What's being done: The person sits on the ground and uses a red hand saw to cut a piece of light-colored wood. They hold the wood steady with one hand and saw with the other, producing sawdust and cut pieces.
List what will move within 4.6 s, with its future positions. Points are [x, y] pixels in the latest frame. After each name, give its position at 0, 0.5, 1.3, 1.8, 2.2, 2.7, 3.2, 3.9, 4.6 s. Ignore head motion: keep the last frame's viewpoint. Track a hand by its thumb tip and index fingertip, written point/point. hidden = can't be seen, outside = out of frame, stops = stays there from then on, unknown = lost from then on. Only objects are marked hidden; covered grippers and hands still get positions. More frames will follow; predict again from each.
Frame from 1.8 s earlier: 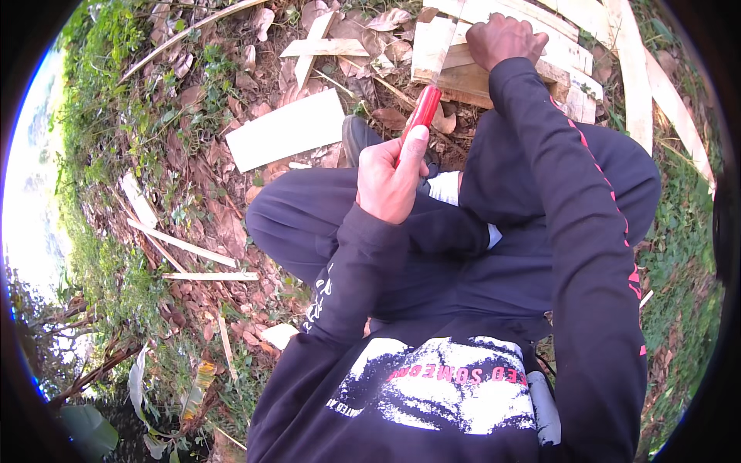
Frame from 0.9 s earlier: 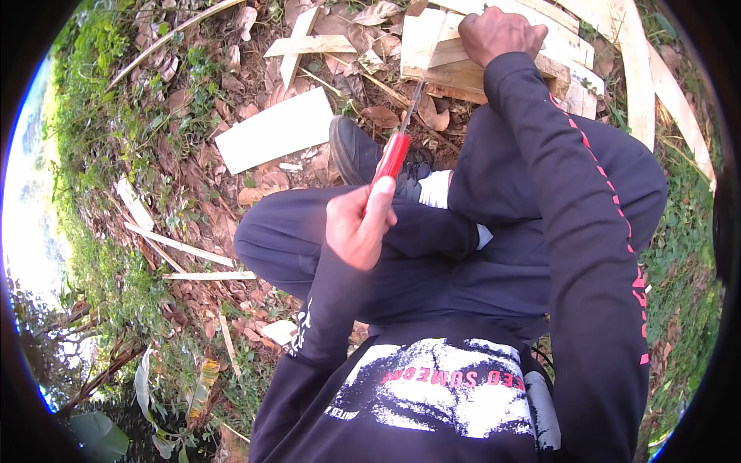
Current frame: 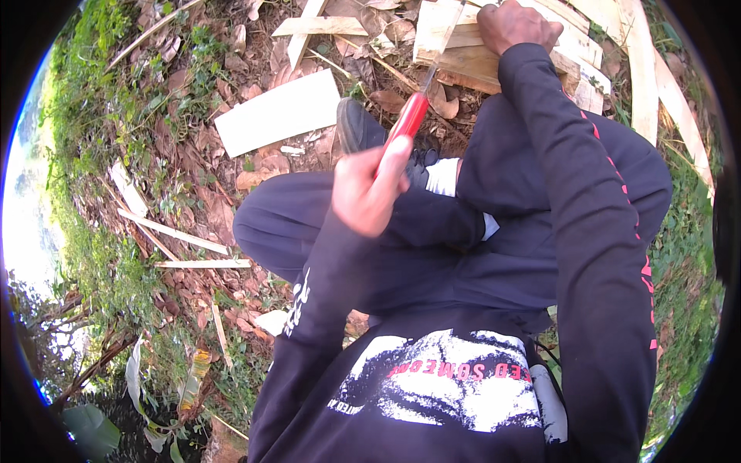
hand saw with red handle and blue blade: [423, 93] [433, 62] [428, 78] [406, 115] [399, 126] [417, 85] [441, 50] [443, 45] [426, 75]
left hand: [404, 140]/[403, 185] [413, 107]/[412, 155] [412, 126]/[407, 171] [392, 159]/[396, 207] [380, 171]/[384, 216] [398, 135]/[400, 183] [427, 95]/[424, 146] [418, 97]/[421, 145] [404, 128]/[406, 176]

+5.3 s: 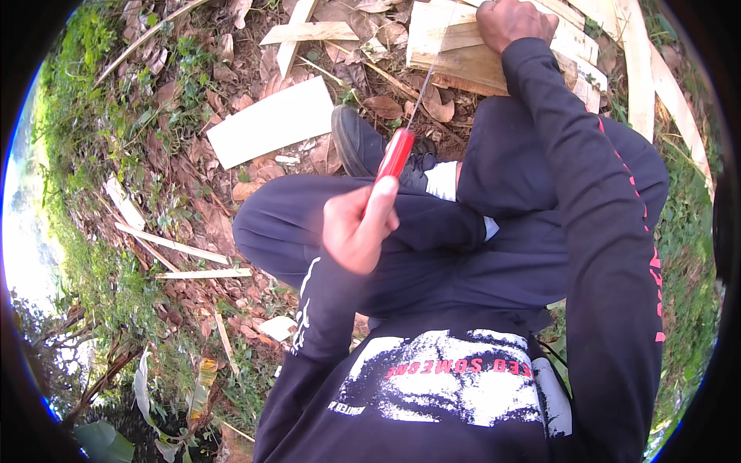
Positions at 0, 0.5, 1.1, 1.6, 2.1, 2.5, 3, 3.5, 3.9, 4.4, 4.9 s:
hand saw with red handle and blue blade: [409, 127] [410, 138] [408, 79] [263, 63] [291, 41] [317, 51] [317, 51] [317, 51] [317, 51] [317, 51] [322, 30]
short light-colored wood strip: [470, 35] [468, 37] [468, 39] [478, 42] [482, 25] [486, 29] [474, 27] [475, 38] [477, 38] stops
left hand: [387, 176]/[391, 223] [387, 189]/[395, 235] [372, 131]/[389, 177] [276, 123]/[299, 116] [328, 102]/[306, 102] outside outside outside outside outside [334, 95]/[327, 98]
right hand: [493, 8]/[503, 20] [494, 9]/[503, 22] [489, 9]/[498, 18] [493, 47]/[495, 25] [494, 41]/[498, 27] [500, 44]/[503, 29] [491, 43]/[491, 28] [490, 55]/[491, 39] [492, 56]/[493, 41] [489, 60]/[495, 42] [491, 55]/[498, 35]

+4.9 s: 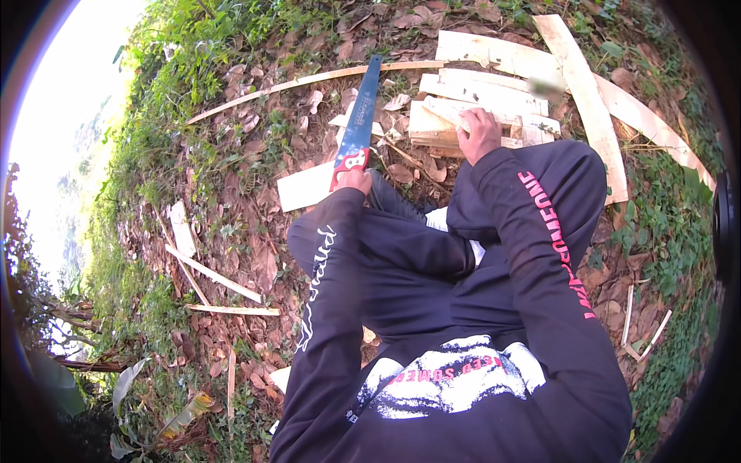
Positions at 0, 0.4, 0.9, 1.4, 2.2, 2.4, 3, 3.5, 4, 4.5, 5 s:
hand saw with red handle and blue blade: [359, 127] [353, 130] [347, 132] [346, 130] [406, 110] [410, 111] [414, 118] [416, 118] [418, 133] [414, 120] [415, 143]
short light-colored wood strip: [452, 117] [447, 117] [442, 117] [443, 117] [445, 119] [445, 119] [445, 123] [438, 113] [432, 113] stops
left hand: [365, 175]/[361, 179] [350, 185]/[349, 181] [343, 182]/[343, 182] [337, 175]/[336, 174] [405, 156]/[411, 159] [409, 156]/[415, 160] [418, 161]/[422, 166] [420, 164]/[424, 169] [425, 177]/[429, 183] [425, 166]/[429, 174] [419, 189]/[423, 198]
right hand: [460, 129]/[462, 114] [454, 130]/[456, 114] [452, 128]/[451, 115] [453, 128]/[452, 115] [452, 133]/[449, 117] [452, 131]/[450, 117] [452, 131]/[449, 119] [438, 96]/[448, 105] [438, 100]/[445, 117] stops

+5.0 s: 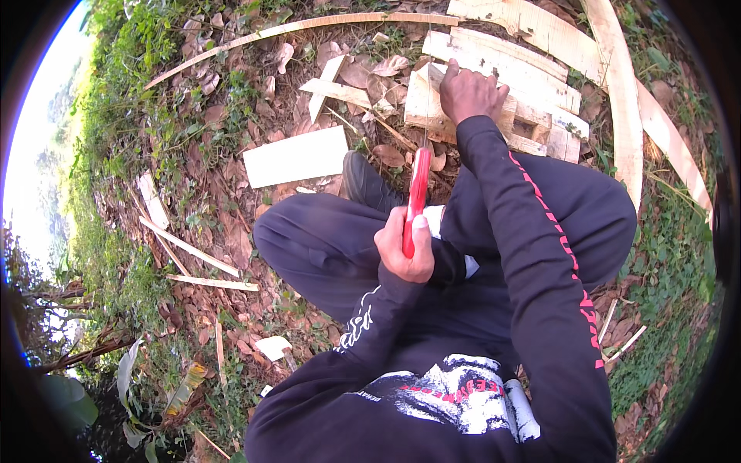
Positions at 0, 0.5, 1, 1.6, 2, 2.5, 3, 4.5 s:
hand saw with red handle and blue blade: [424, 146] [417, 160] [411, 161] [417, 166] [417, 169] [422, 123] [420, 149] [423, 126]
short light-colored wood strip: [441, 81] [442, 75] [467, 102] [449, 85] stops
left hand: [421, 210]/[423, 213] [414, 230]/[414, 232] [407, 243]/[402, 232] [406, 239]/[407, 237] [406, 245]/[409, 241] [417, 205]/[418, 206] [417, 224]/[421, 221] [411, 210]/[411, 215]
right hand: [454, 62]/[461, 87] [456, 57]/[462, 82] [532, 76]/[520, 80] [468, 72]/[475, 85] [448, 67]/[479, 80] [446, 68]/[477, 80] [446, 70]/[479, 81] [451, 66]/[477, 81]

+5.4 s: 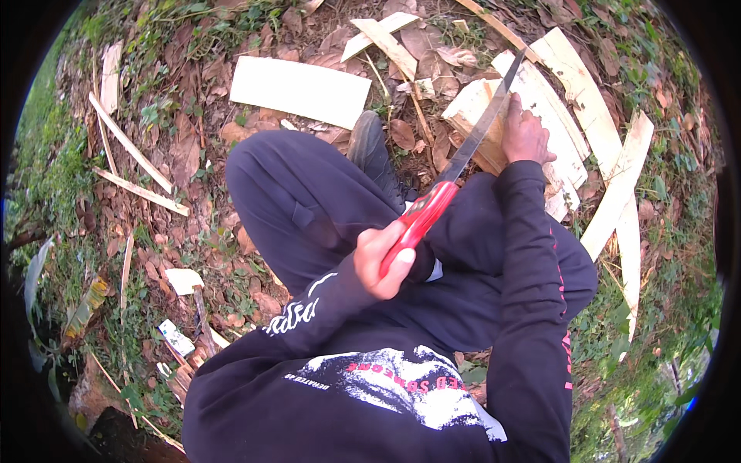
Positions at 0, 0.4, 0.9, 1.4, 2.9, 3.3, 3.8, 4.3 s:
hand saw with red handle and blue blade: [450, 176] [441, 183] [485, 133] [495, 119] [510, 100] [491, 111] [473, 129] [436, 184]
short light-colored wood strip: [505, 118] [498, 109] [494, 108] [495, 106] [495, 101] [491, 99] stops
left hand: [420, 237]/[426, 217] [412, 240]/[410, 234] [445, 199]/[437, 201] [453, 191]/[441, 195] [472, 164]/[461, 165] [447, 183]/[433, 190] [442, 204]/[427, 206] [415, 247]/[399, 249]
right hand: [511, 95]/[519, 114] [509, 94]/[516, 114] [507, 91]/[515, 112] [508, 91]/[518, 111] [499, 99]/[508, 112] [498, 99]/[503, 108] [498, 97]/[507, 105] [498, 98]/[508, 103]

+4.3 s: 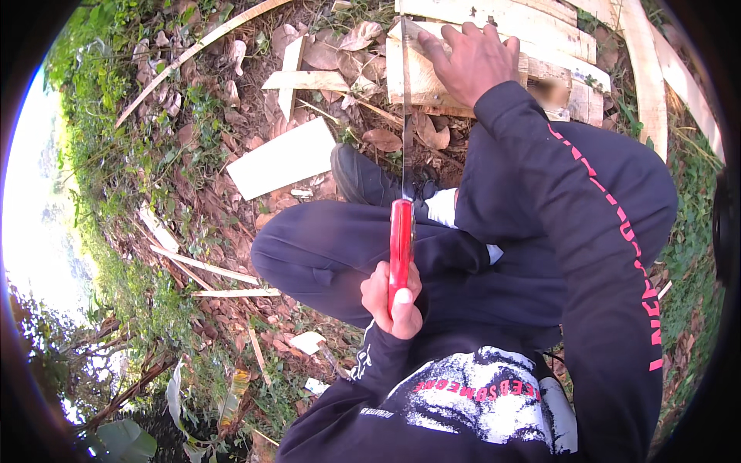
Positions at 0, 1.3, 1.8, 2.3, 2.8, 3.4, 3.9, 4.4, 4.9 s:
hand saw with red handle and blue blade: [405, 191] [404, 88] [397, 115] [401, 167] [384, 49] [384, 113] [399, 93] [395, 114] [399, 170]
short light-colored wood strip: [424, 49] hidden [459, 47] [442, 38] [444, 42] [428, 48] [424, 33] [417, 38] [423, 33]
left hand: [404, 276]/[407, 273] [432, 203]/[423, 196] [419, 207]/[419, 191] [398, 252]/[405, 237] [406, 164]/[412, 170] [397, 214]/[403, 209] [411, 194]/[411, 198] [399, 211]/[406, 215] [397, 257]/[403, 246]
right hand: [425, 39]/[449, 30] [439, 28]/[452, 19] [436, 28]/[457, 21] [431, 31]/[455, 22] [425, 35]/[447, 26] [423, 39]/[451, 31] [415, 30]/[448, 34] [412, 35]/[451, 50] [414, 32]/[452, 42]

